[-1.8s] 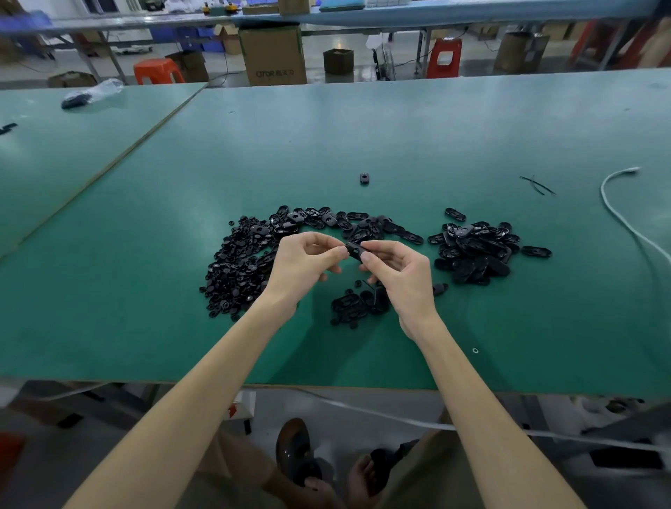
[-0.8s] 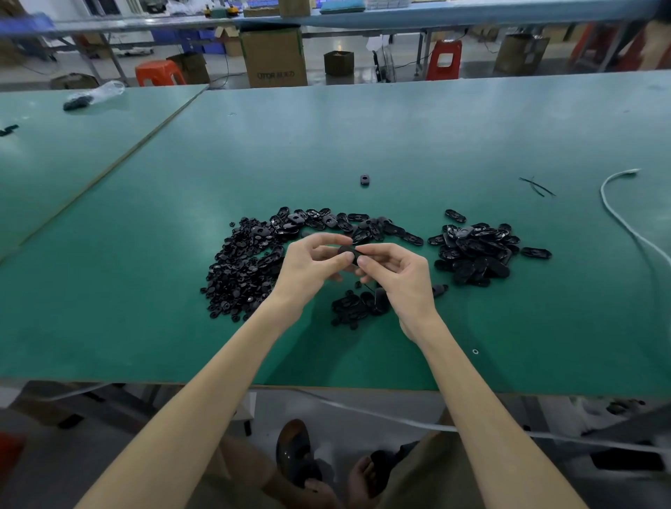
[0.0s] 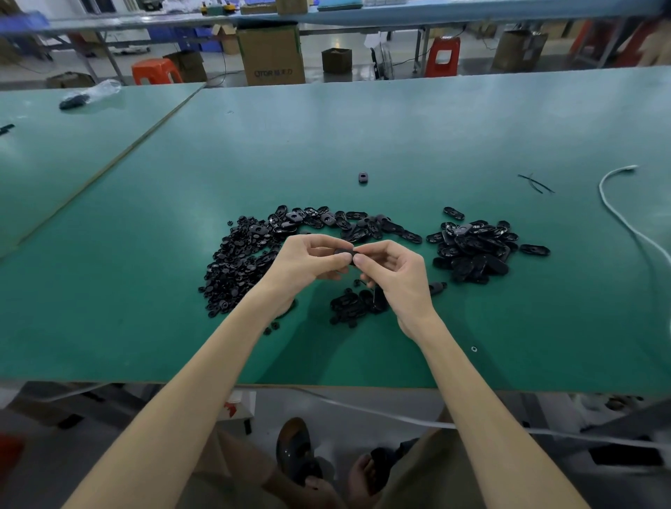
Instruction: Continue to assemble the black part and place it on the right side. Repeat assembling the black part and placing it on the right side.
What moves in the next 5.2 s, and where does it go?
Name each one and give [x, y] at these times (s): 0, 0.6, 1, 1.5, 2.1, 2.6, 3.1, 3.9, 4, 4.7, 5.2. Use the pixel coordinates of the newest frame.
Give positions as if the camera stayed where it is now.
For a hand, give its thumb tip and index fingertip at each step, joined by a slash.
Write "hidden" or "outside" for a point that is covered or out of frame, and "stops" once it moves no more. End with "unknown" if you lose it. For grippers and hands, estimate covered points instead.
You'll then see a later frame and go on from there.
black oval plastic part: [352, 256] [354, 260] [354, 260] [349, 259] [350, 254] [353, 263] [354, 264] [365, 246] [382, 222] hidden hidden
left hand: [348, 258]/[350, 251] [350, 268]/[355, 259] [352, 266]/[354, 259] [351, 265]/[346, 257] [357, 268]/[352, 256] [349, 269]/[348, 262] [349, 270]/[350, 263] [356, 254]/[358, 242] [374, 232]/[375, 220] [304, 252]/[306, 241] [307, 244]/[307, 245]
right hand: [356, 259]/[357, 254] [361, 255]/[358, 254] [359, 255]/[358, 255] [353, 260]/[354, 257] [362, 248]/[361, 250] [357, 256]/[357, 258] [357, 257]/[357, 257] [381, 247]/[374, 242] [389, 247]/[381, 239] [380, 254]/[374, 246] [375, 256]/[369, 249]

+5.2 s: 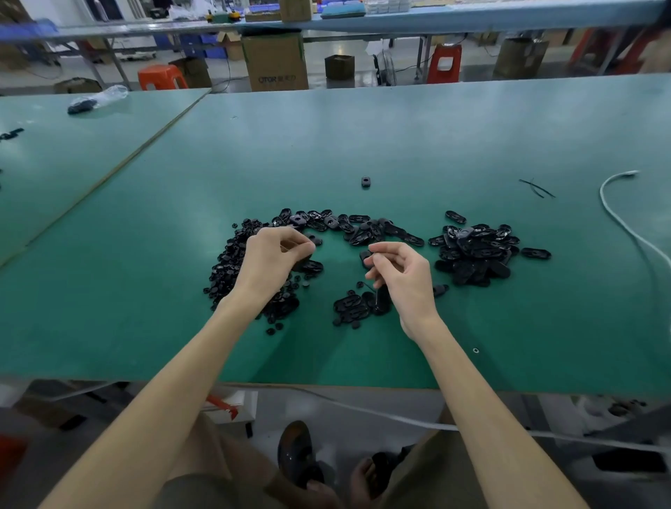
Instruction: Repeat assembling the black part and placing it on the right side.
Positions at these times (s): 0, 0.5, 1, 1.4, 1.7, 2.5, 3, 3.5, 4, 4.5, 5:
left hand: [310, 246]/[311, 247] [341, 247]/[335, 252] [304, 273]/[299, 272] [310, 273]/[303, 276] [310, 258]/[309, 262] [335, 252]/[335, 253] [338, 256]/[344, 255] [348, 263]/[342, 255] [351, 262]/[342, 253] [352, 256]/[352, 255] [352, 245]/[348, 242]
right hand: [378, 259]/[371, 251] [355, 260]/[355, 257] [367, 259]/[365, 257] [368, 259]/[365, 257] [368, 259]/[365, 257] [365, 259]/[364, 256] [365, 260]/[364, 256] [363, 259]/[364, 256] [361, 263]/[359, 257] [365, 259]/[364, 255] [357, 260]/[363, 265]

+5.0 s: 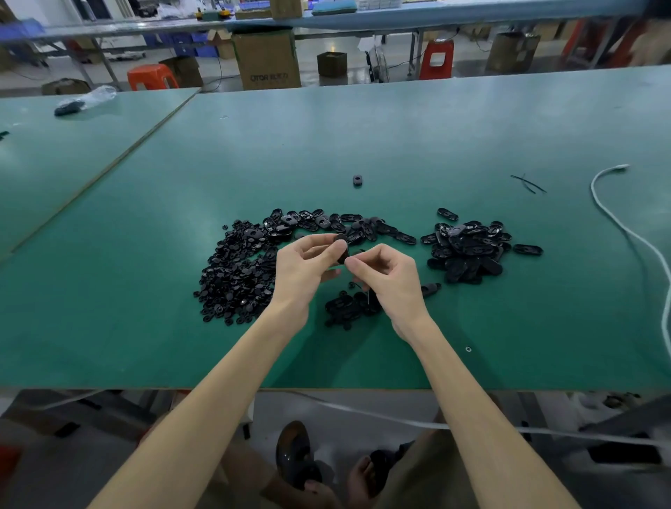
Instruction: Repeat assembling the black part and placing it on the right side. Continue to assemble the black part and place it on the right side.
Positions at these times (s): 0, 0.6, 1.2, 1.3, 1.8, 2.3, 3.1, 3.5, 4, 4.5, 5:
black oval plastic part: [344, 255] [351, 259] [350, 261] [350, 261] [351, 261] [382, 231] hidden hidden hidden hidden hidden
black oval plastic part: hidden hidden hidden hidden hidden hidden [359, 260] [359, 260] [356, 253] [358, 248] [361, 246]
left hand: [343, 246]/[339, 243] [346, 265]/[352, 251] [342, 268]/[353, 254] [343, 269]/[353, 255] [344, 268]/[350, 253] [369, 237]/[374, 225] [326, 251]/[334, 238] [357, 259]/[359, 237] [349, 258]/[349, 250] [294, 265]/[298, 260] [289, 280]/[287, 278]
right hand: [347, 261]/[353, 266] [357, 254]/[360, 256] [356, 256]/[359, 258] [356, 257]/[359, 259] [359, 255]/[361, 258] [386, 237]/[365, 249] [384, 258]/[380, 241] [384, 259]/[382, 242] [364, 256]/[363, 248] stops

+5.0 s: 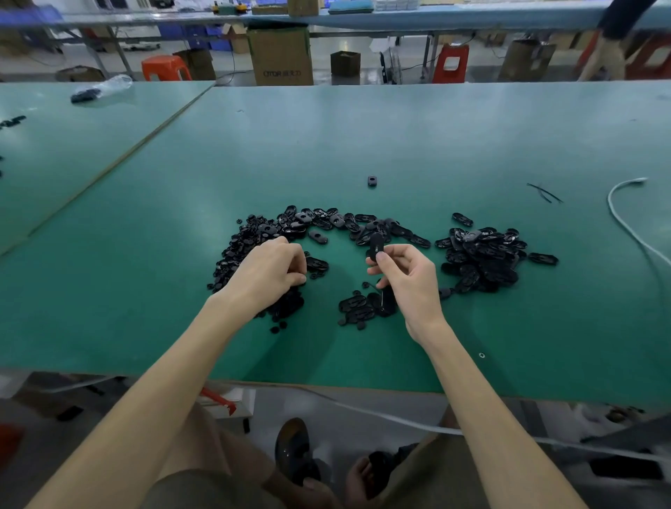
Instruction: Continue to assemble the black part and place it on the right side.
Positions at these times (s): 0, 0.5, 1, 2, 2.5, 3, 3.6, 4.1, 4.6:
black oval plastic part: [377, 247] [369, 252] [366, 255] [362, 258] [364, 259] [366, 261] stops
left hand: [303, 276]/[301, 274] [342, 251]/[335, 252] [351, 256]/[347, 260] [355, 255]/[349, 257] [363, 259]/[356, 259] [361, 266]/[355, 257] stops
right hand: [381, 256]/[380, 253] [381, 257]/[374, 250] [379, 256]/[374, 252] [368, 261]/[367, 255] stops

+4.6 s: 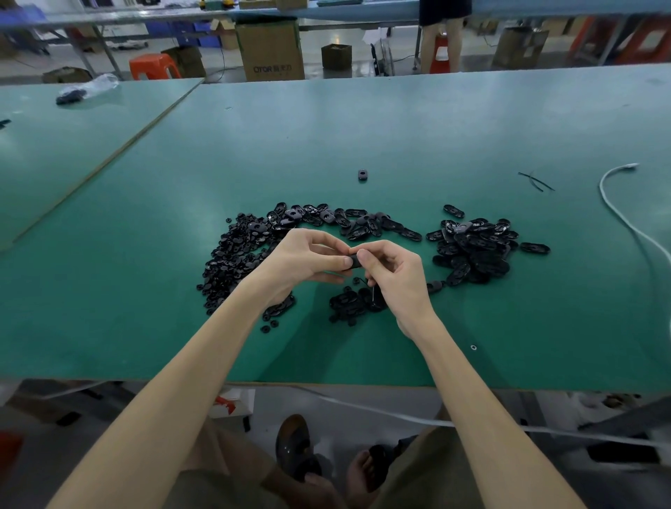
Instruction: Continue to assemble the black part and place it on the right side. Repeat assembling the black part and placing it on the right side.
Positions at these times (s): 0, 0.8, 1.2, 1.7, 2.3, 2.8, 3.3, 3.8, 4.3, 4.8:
black oval plastic part: [354, 261] [354, 262] [350, 262] [356, 262] [356, 263] [356, 264] [356, 263] [356, 263] [420, 219] [488, 241]
left hand: [349, 266]/[346, 257] [351, 265]/[349, 257] [339, 261]/[346, 257] [354, 265]/[351, 260] [352, 271]/[352, 262] [351, 271]/[348, 264] [346, 270]/[358, 260] [348, 269]/[352, 258] [411, 226]/[415, 214] [331, 234]/[337, 225]
right hand: [361, 253]/[352, 251] [361, 254]/[355, 253] [363, 254]/[356, 253] [359, 253]/[354, 254] [363, 254]/[356, 256] [361, 254]/[354, 257] [360, 256]/[354, 257] [362, 254]/[357, 255] [378, 257]/[368, 256] [375, 253]/[366, 249]

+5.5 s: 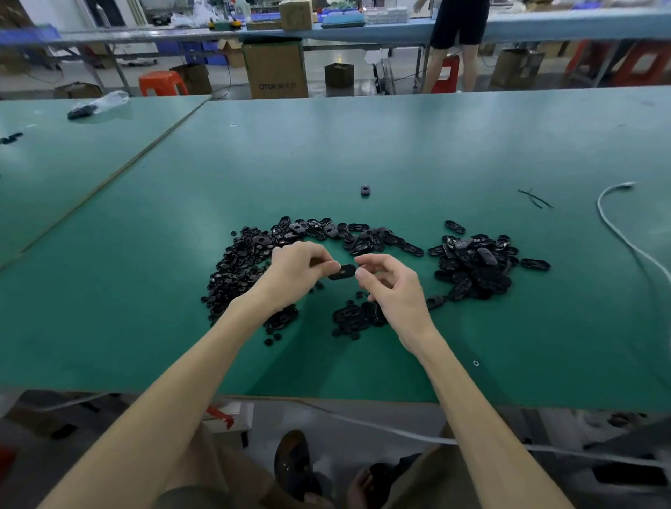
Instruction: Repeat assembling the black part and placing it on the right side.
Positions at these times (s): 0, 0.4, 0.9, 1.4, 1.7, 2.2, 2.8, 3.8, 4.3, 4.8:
black oval plastic part: [342, 272] [344, 273] [350, 273] [351, 272] [353, 275] [355, 265] [356, 261] [348, 275] [343, 286] [348, 284]
small round black insert: hidden hidden hidden [325, 267] [340, 263] hidden hidden hidden hidden hidden
left hand: [336, 263]/[333, 268] [337, 260]/[335, 270] [321, 285]/[322, 281] [321, 260]/[321, 266] [335, 263]/[336, 268] [343, 264]/[341, 270] [356, 265]/[358, 274] [345, 279]/[347, 271] [334, 289]/[343, 282] [336, 286]/[348, 281]
right hand: [359, 272]/[357, 263] [357, 275]/[358, 272] [362, 274]/[363, 271] [364, 273]/[365, 270] [363, 273]/[364, 268] [368, 269]/[367, 264] [362, 272]/[366, 267] [357, 275]/[357, 273] [348, 286]/[351, 284] [354, 287]/[357, 284]

